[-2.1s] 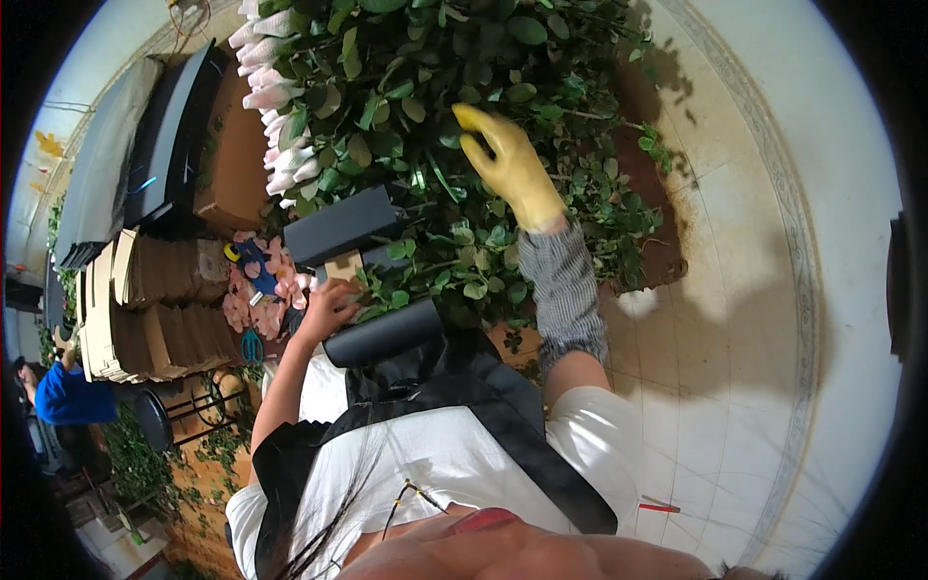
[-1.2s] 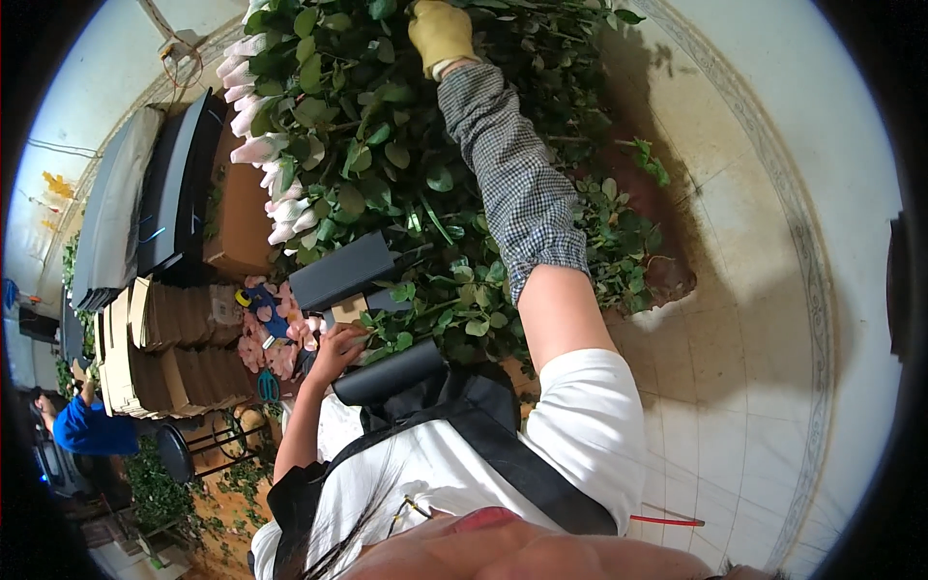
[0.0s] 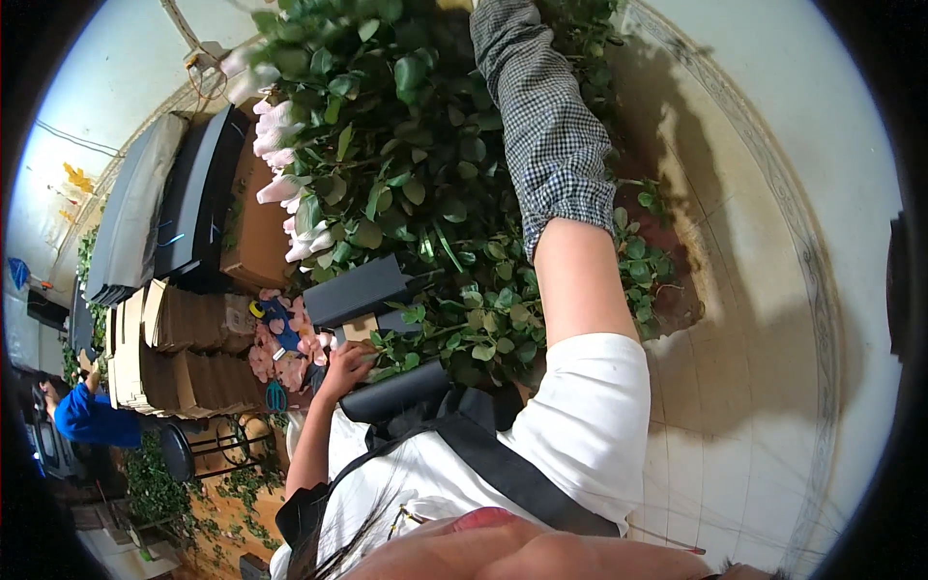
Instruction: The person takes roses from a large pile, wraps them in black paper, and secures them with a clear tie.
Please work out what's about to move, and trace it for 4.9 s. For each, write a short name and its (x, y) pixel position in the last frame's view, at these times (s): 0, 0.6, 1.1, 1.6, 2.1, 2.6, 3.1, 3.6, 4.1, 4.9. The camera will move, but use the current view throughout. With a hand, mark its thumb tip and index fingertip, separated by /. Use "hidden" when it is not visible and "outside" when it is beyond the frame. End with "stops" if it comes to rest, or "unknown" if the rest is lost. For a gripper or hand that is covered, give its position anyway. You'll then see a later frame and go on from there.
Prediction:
pink rose with leafy stem: (334, 41) (284, 23) (363, 190) (434, 320) (430, 329) (430, 329) hidden hidden hidden hidden
pink rose with leafy stem: hidden hidden hidden hidden hidden (338, 26) (428, 318) stops
pink rose with leafy stem: hidden hidden hidden hidden hidden hidden hidden hidden (375, 48) (406, 41)
left hand: (369, 364)/(371, 351) (372, 365)/(373, 353) (380, 368)/(380, 351) (378, 373)/(370, 357) (371, 366)/(365, 349) (372, 366)/(365, 349) (374, 360)/(361, 333) stops
right hand: (443, 15)/(433, 2) outside outside (503, 309)/(498, 306) (447, 93)/(440, 76) outside (507, 325)/(498, 306) (462, 210)/(449, 183) (453, 52)/(455, 50) outside

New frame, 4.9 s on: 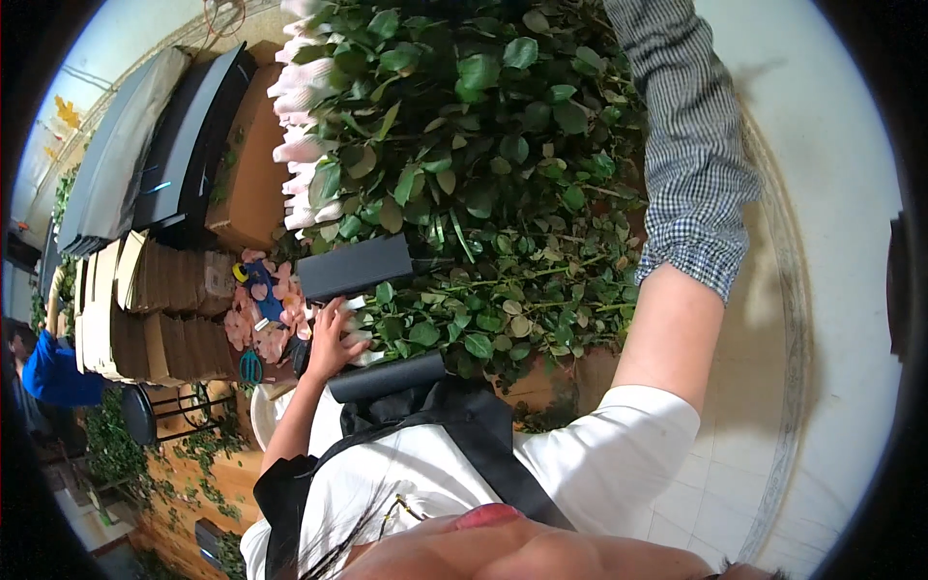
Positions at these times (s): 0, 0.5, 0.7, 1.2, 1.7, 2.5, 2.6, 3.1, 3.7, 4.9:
pink rose with leafy stem: (454, 12) (486, 15) (452, 236) (442, 281) (375, 293) (375, 293) (375, 293) (375, 293) (409, 282) (391, 283)
white mesh bud sleeve: hidden hidden hidden (373, 357) (373, 357) (299, 337) hidden hidden hidden hidden
white mesh bud sleeve: hidden hidden hidden (365, 339) (365, 339) (365, 339) (365, 339) (311, 350) (347, 324) hidden
white mesh bud sleeve: hidden hidden (345, 273) (366, 291) (329, 305) stops
left hand: (363, 344)/(350, 312) (378, 340)/(360, 307) (380, 339)/(364, 306) (360, 339)/(347, 312) (373, 368)/(358, 368) (287, 345)/(294, 350) (290, 345)/(294, 346) (322, 348)/(324, 349) (353, 324)/(353, 320) (327, 326)/(332, 326)
right hand: outside (659, 55)/(650, 32) (580, 230)/(574, 210) (521, 292)/(521, 278) (384, 342)/(399, 332) (406, 351)/(411, 343) (387, 352)/(395, 343) (380, 332)/(389, 324) (404, 312)/(409, 313) (393, 317)/(402, 314)

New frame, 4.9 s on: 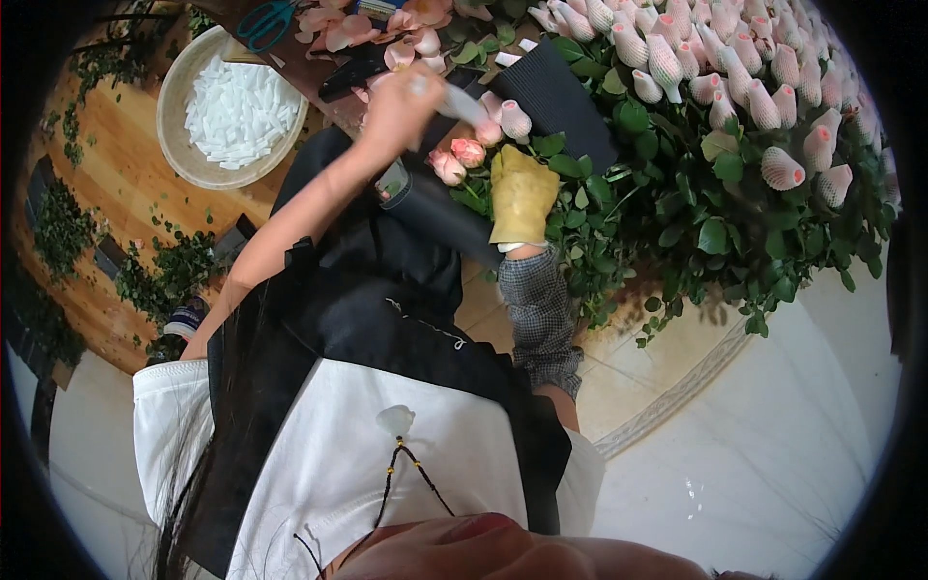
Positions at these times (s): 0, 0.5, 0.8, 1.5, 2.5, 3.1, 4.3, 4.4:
pink rose with leafy stem: (560, 162) (563, 162) (566, 164) (563, 165) (565, 166) (557, 162) (569, 190) (569, 190)
white mesh bud sleeve: (515, 120) (515, 120) (515, 120) (509, 118) (482, 100) hidden hidden hidden
left hand: (436, 88)/(435, 89) (490, 116)/(486, 102) (456, 111)/(451, 108) (464, 114)/(470, 97) (440, 113)/(433, 105) (486, 132)/(488, 108) (529, 176)/(538, 165) (529, 173)/(537, 163)
right hand: (498, 157)/(508, 167) (512, 150)/(524, 158) (516, 149)/(528, 150) (516, 149)/(528, 157) (521, 147)/(527, 152) (519, 143)/(532, 136) (535, 187)/(549, 169) (535, 187)/(550, 169)

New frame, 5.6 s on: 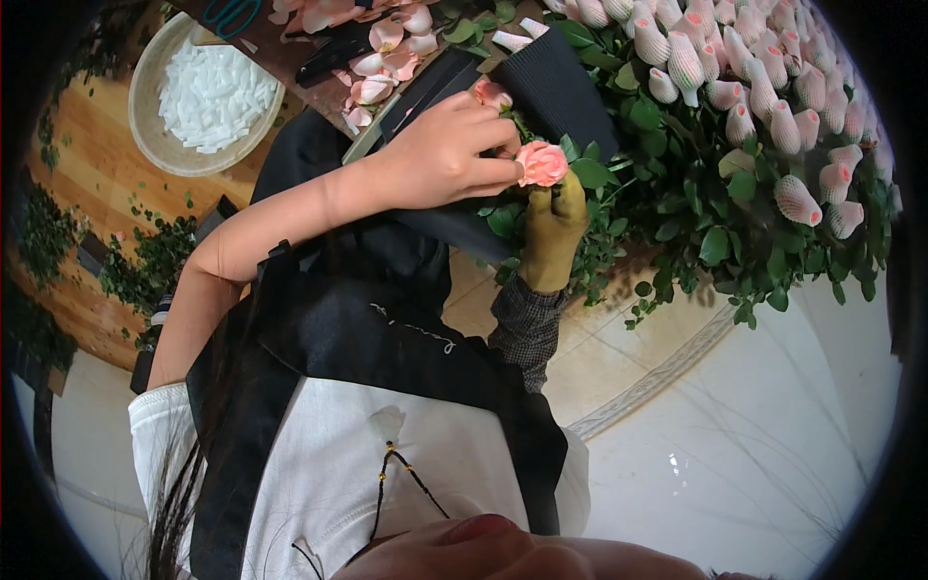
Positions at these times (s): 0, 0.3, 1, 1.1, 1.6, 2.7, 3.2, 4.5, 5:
black corrugated wrapping paper: (500, 148) (500, 148) (500, 148) (500, 148) (500, 148) (500, 148) (500, 148) (485, 137) (482, 138)
left hand: (506, 178)/(513, 168) (464, 84)/(437, 90) (458, 217)/(446, 191) (459, 227)/(448, 192) (463, 212)/(463, 173) (487, 124)/(481, 85) (467, 119)/(462, 81) unknown
right hand: (533, 175)/(545, 158) (531, 175)/(541, 159) (486, 171)/(495, 159) (478, 173)/(487, 158) (477, 179)/(478, 151) (490, 150)/(501, 136) (499, 129)/(513, 101) (475, 148)/(509, 97) (466, 145)/(501, 97)

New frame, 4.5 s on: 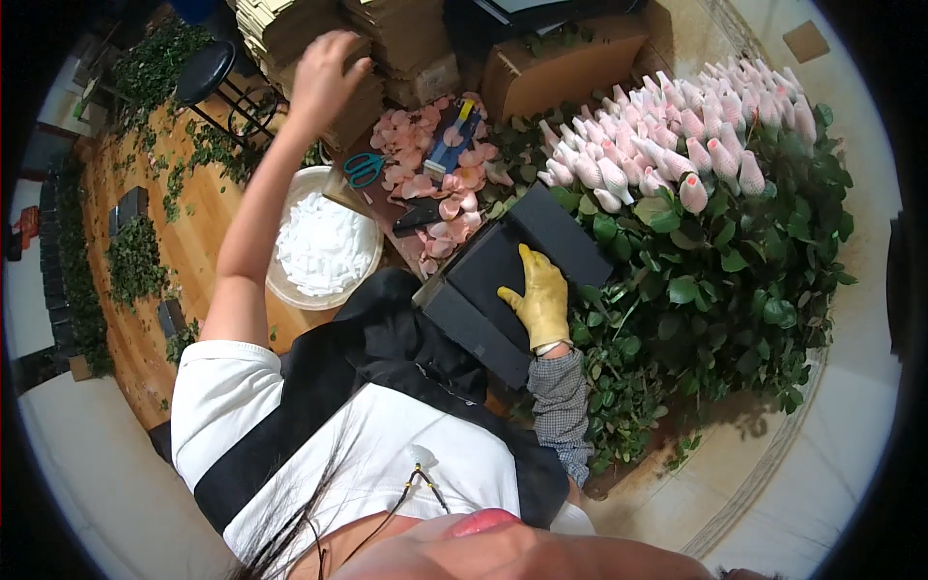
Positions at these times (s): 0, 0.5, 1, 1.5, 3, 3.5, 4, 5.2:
small brown cardboard piece: hidden (339, 50) (341, 37) (435, 180) (488, 263) (478, 271) (478, 273) (503, 260)
pink rose with leafy stem: hidden hidden hidden hidden hidden (589, 281) (577, 273) (515, 323)
left hand: (366, 66)/(357, 45) (341, 82)/(328, 31) (337, 66)/(324, 15) (413, 202)/(429, 149) (444, 297)/(457, 294) (437, 310)/(447, 307) (438, 314)/(444, 310) (475, 290)/(491, 283)
right hand: (506, 291)/(526, 248) (499, 287)/(520, 248) (501, 286)/(522, 249) (502, 284)/(520, 252) (572, 352)/(579, 353) (615, 313)/(618, 313) (603, 305)/(602, 304) (559, 386)/(563, 369)

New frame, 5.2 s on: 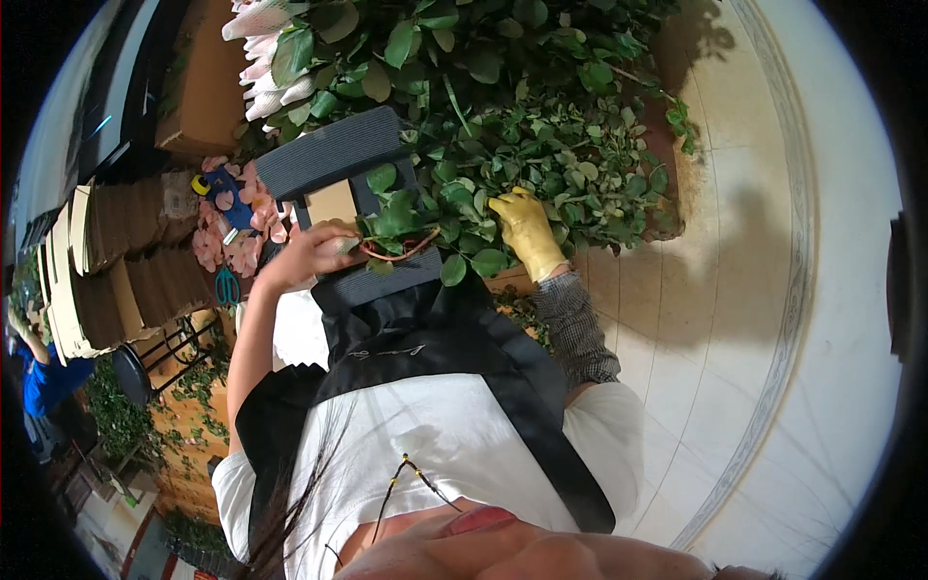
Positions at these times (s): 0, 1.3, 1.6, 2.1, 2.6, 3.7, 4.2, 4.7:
pink rose with leafy stem: (406, 225) (393, 220) (410, 220) (419, 232) (414, 228) (415, 248) stops
left hand: (344, 253)/(352, 230) (342, 223)/(342, 224) (352, 253)/(351, 238) (355, 264)/(356, 247) (360, 256)/(360, 245) (344, 249)/(338, 225) (348, 245)/(347, 226) (349, 244)/(347, 225)
right hand: (506, 212)/(488, 198) (415, 246)/(419, 224) (497, 189)/(483, 203) (558, 51)/(566, 13) unknown

